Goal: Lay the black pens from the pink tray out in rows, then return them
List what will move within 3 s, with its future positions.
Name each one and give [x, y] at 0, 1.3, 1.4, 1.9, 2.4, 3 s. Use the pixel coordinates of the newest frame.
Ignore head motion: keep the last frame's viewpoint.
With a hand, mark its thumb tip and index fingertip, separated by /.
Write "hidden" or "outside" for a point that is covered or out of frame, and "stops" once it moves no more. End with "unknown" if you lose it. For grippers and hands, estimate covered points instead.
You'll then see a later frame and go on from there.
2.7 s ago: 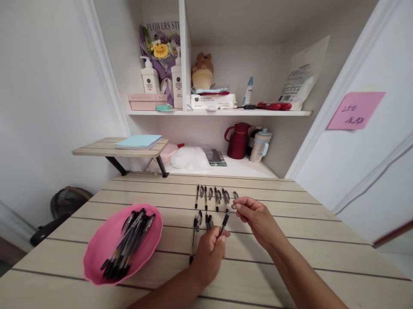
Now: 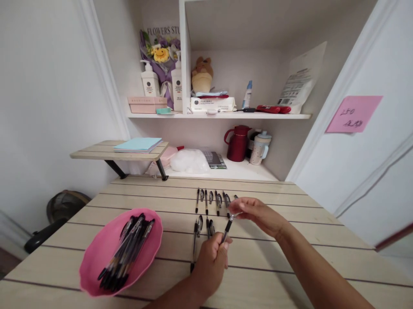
black pen: [226, 230] [217, 221] [218, 223] [222, 224] [220, 224] [216, 226]
silver pen tip cone: [232, 217] [220, 209] [221, 211] [226, 213] [224, 211] hidden
clear and black pen cap: [236, 197] hidden hidden [238, 190] [230, 196] [217, 208]
left hand: [228, 244]/[232, 244] [219, 233]/[223, 234] [220, 235]/[224, 236] [223, 238]/[227, 239] [222, 236]/[227, 237] [218, 234]/[223, 236]
right hand: [240, 204]/[234, 206] [227, 198]/[220, 197] [233, 195]/[229, 195] [238, 193]/[238, 189] [229, 195]/[226, 191] [213, 212]/[213, 208]

